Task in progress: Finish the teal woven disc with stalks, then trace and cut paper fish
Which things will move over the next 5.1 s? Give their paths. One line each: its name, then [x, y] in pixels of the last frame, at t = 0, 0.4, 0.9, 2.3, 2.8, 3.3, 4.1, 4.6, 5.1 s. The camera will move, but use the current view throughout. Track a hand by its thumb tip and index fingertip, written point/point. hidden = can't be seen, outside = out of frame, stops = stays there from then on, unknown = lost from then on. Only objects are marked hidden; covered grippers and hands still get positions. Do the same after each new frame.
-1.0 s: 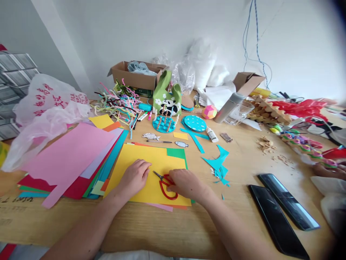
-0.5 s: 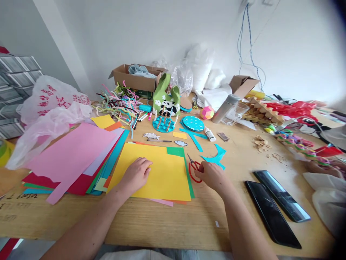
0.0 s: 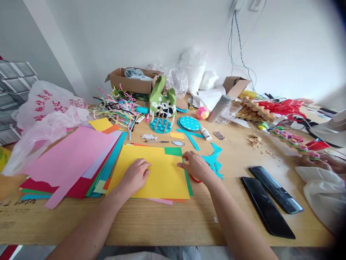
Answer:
large yellow paper sheet: [151, 172] [150, 173] [155, 171] [75, 153] [72, 158] [68, 163] [72, 164] stops
left hand: [147, 170]/[152, 168] [148, 173]/[153, 170] [142, 161]/[145, 155] [48, 166]/[40, 159] unknown
right hand: [180, 164]/[185, 161] [173, 165]/[177, 160] [173, 157]/[178, 156] [183, 148]/[177, 148] [190, 143]/[188, 149] [184, 145]/[182, 143] [184, 143]/[184, 143] [185, 145]/[184, 146] [184, 145]/[184, 147]

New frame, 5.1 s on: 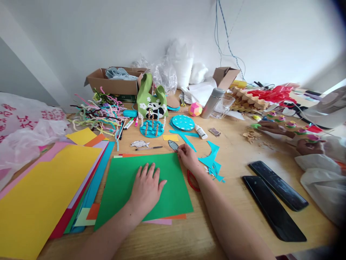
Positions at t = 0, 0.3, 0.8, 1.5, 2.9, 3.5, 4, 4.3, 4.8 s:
gray paper fish with dark outline: [174, 145] [174, 145] [176, 142] [179, 141] [170, 144] stops
slim white patterned paper fish: [143, 144] [143, 144] [143, 144] [143, 144] [143, 144] [138, 144] [138, 143] [139, 144] [175, 153]
right hand: [179, 149]/[179, 151] [178, 149]/[179, 151] [180, 146]/[180, 148] [181, 145]/[182, 147] [172, 141]/[171, 140] [138, 142]/[138, 143] [139, 141]/[139, 142] [140, 140]/[140, 141] [174, 154]/[176, 144]

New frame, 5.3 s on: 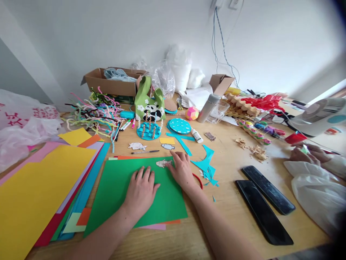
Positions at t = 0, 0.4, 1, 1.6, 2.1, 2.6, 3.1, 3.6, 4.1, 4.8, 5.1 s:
left hand: [158, 183]/[154, 173] [158, 183]/[154, 173] [171, 178]/[167, 167] [171, 178]/[167, 168] [169, 178]/[167, 167] [170, 178]/[167, 167] stops
right hand: [169, 163]/[170, 152] [171, 164]/[169, 160] [172, 162]/[170, 159] [176, 161]/[173, 160] [178, 164]/[170, 161] stops

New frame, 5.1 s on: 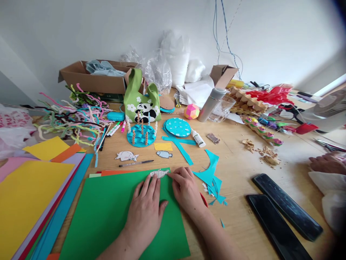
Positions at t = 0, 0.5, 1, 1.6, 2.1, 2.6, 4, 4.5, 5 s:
clear pen with black tip: [136, 163] [136, 163] [135, 163] [203, 205] [197, 185] [176, 161] [170, 166] [167, 159] [160, 163]
right hand: [176, 179]/[165, 175] [175, 179]/[166, 175] [146, 164]/[147, 164] [195, 189]/[194, 189] [188, 175]/[187, 173] [173, 159]/[169, 159] [161, 166]/[162, 167] [159, 159]/[161, 163] [152, 165]/[154, 169]

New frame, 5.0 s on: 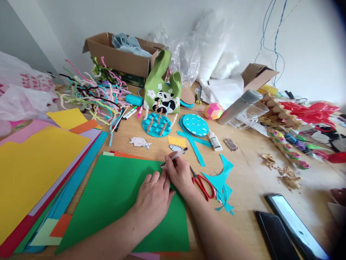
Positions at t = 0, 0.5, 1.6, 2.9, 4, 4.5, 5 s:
clear pen with black tip: [175, 157] [172, 158] [172, 156] [174, 155] [176, 153] [178, 152] [178, 150]
left hand: [172, 189]/[169, 177] [171, 190]/[169, 180] [172, 190]/[168, 179] [172, 190]/[169, 175] [172, 190]/[171, 172] [173, 189]/[172, 171] [175, 187]/[174, 171]
right hand: [166, 158]/[167, 162] [165, 160]/[165, 163] [164, 158]/[165, 162] [167, 154]/[167, 159] [171, 152]/[171, 158] stops

